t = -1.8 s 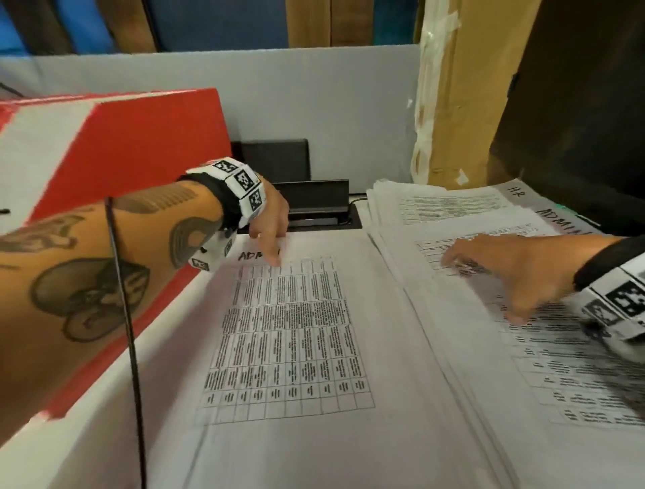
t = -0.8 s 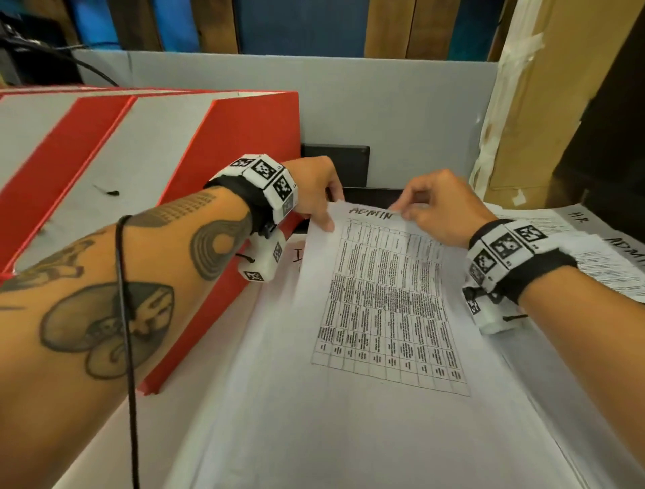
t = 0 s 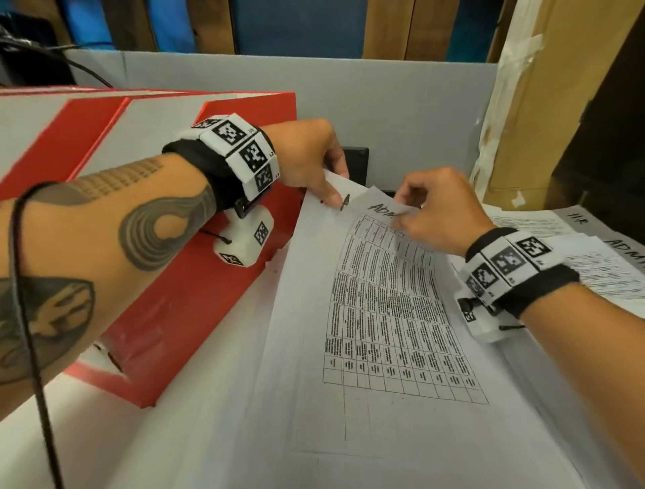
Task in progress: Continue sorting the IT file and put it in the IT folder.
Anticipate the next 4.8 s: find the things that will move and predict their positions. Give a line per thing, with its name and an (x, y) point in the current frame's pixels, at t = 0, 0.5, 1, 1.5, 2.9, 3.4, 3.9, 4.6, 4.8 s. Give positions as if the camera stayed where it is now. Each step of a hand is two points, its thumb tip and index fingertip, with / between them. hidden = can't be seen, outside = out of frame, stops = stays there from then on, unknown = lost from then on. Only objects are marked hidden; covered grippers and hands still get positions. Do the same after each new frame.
printed sheets marked ADMIN: (388, 308) (387, 314) (387, 323) (384, 313) (399, 317) (407, 300) (438, 315) (430, 118) (425, 107)
left hand: (340, 203)/(340, 189) (338, 190)/(342, 176) (329, 204)/(329, 182) (307, 179)/(317, 168) (316, 273)/(311, 253) (334, 224)/(325, 210) (362, 240)/(348, 240) (397, 115)/(378, 100) (396, 102)/(380, 85)
right hand: (395, 223)/(400, 215) (377, 241)/(370, 224) (374, 264)/(381, 257) (379, 245)/(371, 226) (475, 252)/(466, 241) (482, 219)/(452, 181) (494, 239)/(486, 224) (540, 18)/outside (490, 113)/(494, 94)

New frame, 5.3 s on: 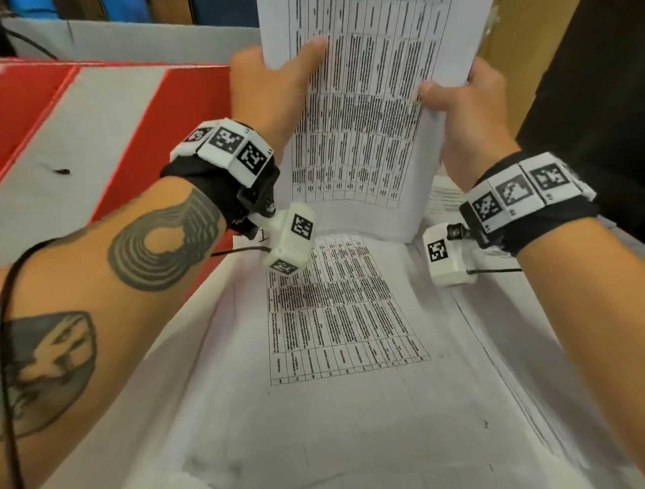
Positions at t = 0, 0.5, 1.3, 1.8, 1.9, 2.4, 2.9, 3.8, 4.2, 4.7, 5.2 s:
printed sheets marked ADMIN: (363, 96) (484, 70) (440, 175) (502, 222) (518, 227) (517, 229) (527, 212) (527, 212) (527, 212) hidden hidden
printed sheets marked IT: (338, 308) (338, 308) (338, 308) (338, 308) (338, 308) (338, 308) (338, 308) (369, 330) (357, 310) (386, 312) (384, 311)
thick stack of printed papers: (529, 333) (529, 333) (529, 333) outside outside outside (548, 305) stops
left hand: (321, 47)/(317, 59) (339, 124)/(332, 132) (377, 175)/(356, 169) (419, 216)/(417, 203) (439, 224)/(439, 212) (461, 223)/(448, 226) (378, 204)/(336, 211) (319, 190)/(315, 202) (295, 208)/(288, 196) (302, 250)/(288, 235) (282, 251)/(276, 229)
right hand: (419, 93)/(426, 65) (491, 121)/(486, 115) (543, 303)/(499, 262) (579, 288)/(565, 263) (578, 288)/(558, 262) (572, 281)/(539, 254) (542, 291)/(480, 224) (358, 252)/(360, 240) (345, 229)/(344, 220) (386, 232)/(393, 227) (374, 222)/(368, 211)

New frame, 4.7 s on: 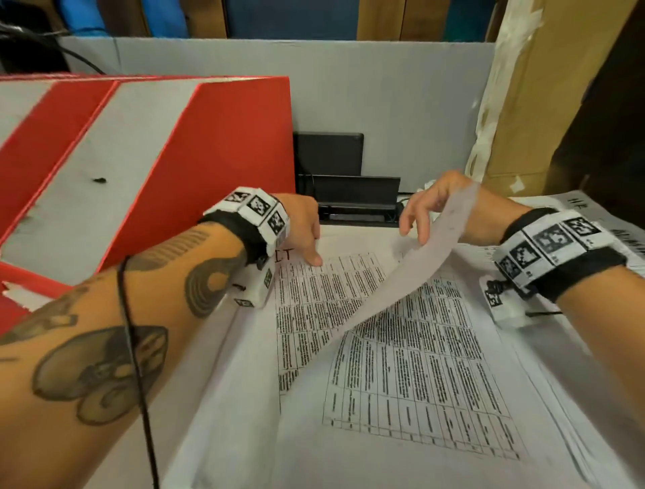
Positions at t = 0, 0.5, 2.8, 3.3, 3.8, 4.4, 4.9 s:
printed sheets marked IT: (408, 338) (406, 336) hidden (431, 317) (418, 315) (410, 317) (399, 315)
left hand: (322, 262)/(309, 245) (303, 262)/(298, 239) (323, 248)/(316, 235) (326, 206)/(324, 210) (310, 267)/(311, 247) (329, 184)/(322, 180) (336, 225)/(318, 223)
right hand: (411, 249)/(418, 244) (398, 238)/(392, 226) unknown

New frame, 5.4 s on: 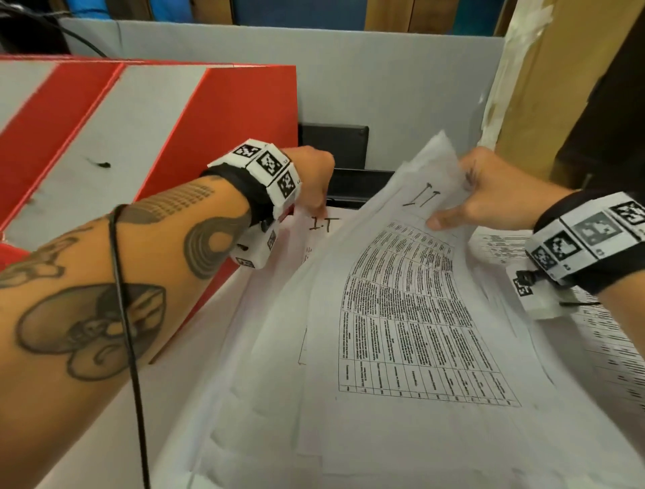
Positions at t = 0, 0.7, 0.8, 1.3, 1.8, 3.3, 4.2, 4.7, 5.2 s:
printed sheets marked IT: (408, 308) (417, 319) (417, 319) (415, 326) (416, 330) (410, 324) (415, 330) (409, 326) (405, 324)
left hand: (324, 212)/(316, 205) (316, 248)/(315, 232) (313, 247)/(312, 229) (340, 197)/(337, 185) (310, 253)/(309, 233) (317, 234)/(313, 226) (314, 267)/(305, 239) (334, 205)/(328, 197) (348, 190)/(341, 186)
right hand: (428, 229)/(417, 206) (450, 234)/(428, 156) (450, 237)/(430, 187) (422, 241)/(411, 217) (438, 246)/(426, 177) (442, 247)/(436, 229) (436, 253)/(433, 239) (421, 249)/(394, 207) (402, 244)/(382, 225)

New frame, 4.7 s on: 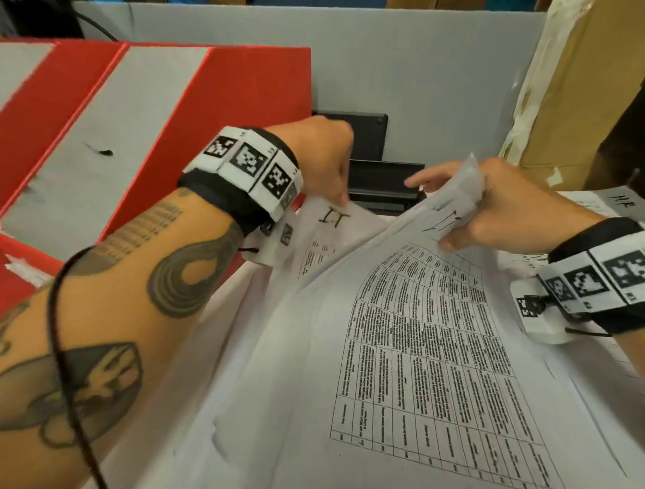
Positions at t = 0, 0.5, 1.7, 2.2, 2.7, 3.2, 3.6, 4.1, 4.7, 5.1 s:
printed sheets marked IT: (423, 333) (419, 331) (399, 334) (412, 340) (406, 344) (415, 347) (427, 354) (425, 356) (422, 345) (422, 352)
left hand: (346, 199)/(340, 190) (361, 183)/(354, 179) (373, 191)/(375, 159) (338, 168)/(353, 158) (362, 174)/(368, 153) (358, 155)/(345, 155) (373, 104)/(364, 128) (306, 228)/(302, 222) (331, 207)/(324, 154) (356, 179)/(350, 180)
right hand: (440, 249)/(411, 203) (419, 244)/(398, 222) (397, 241)/(382, 214) (418, 257)/(395, 212) (404, 252)/(380, 207) (419, 260)/(395, 169) (435, 263)/(418, 214) (430, 246)/(421, 235) (426, 245)/(401, 219) (421, 254)/(396, 224)

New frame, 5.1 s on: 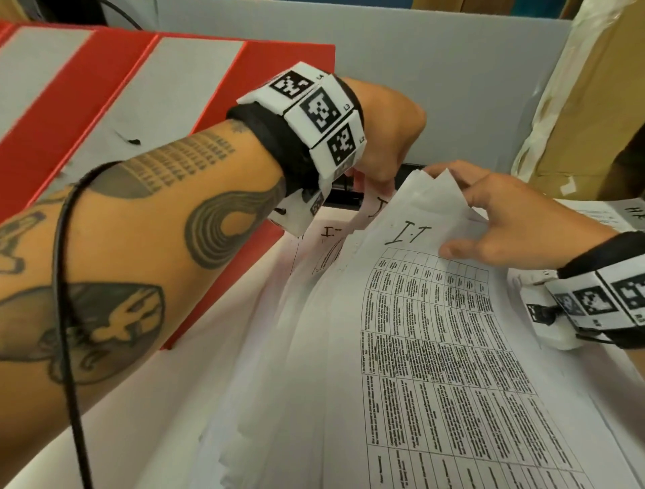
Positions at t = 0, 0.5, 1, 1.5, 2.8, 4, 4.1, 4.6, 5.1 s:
printed sheets marked IT: (438, 353) (439, 355) (448, 361) (448, 357) (444, 363) (446, 352) (446, 353) (448, 354) (446, 363)
left hand: (379, 180)/(373, 180) (404, 191)/(423, 159) (337, 246)/(333, 221) (350, 195)/(344, 188) (367, 208)/(358, 183) (349, 220)/(345, 211) (349, 209)/(347, 204) (462, 161)/(444, 176) (345, 255)/(340, 236)
right hand: (440, 257)/(417, 226) (442, 254)/(428, 227) (457, 256)/(452, 228) (451, 255)/(448, 232) (451, 257)/(439, 220) (453, 250)/(466, 235) (454, 249)/(467, 233) (449, 252)/(457, 231) (452, 259)/(459, 242)

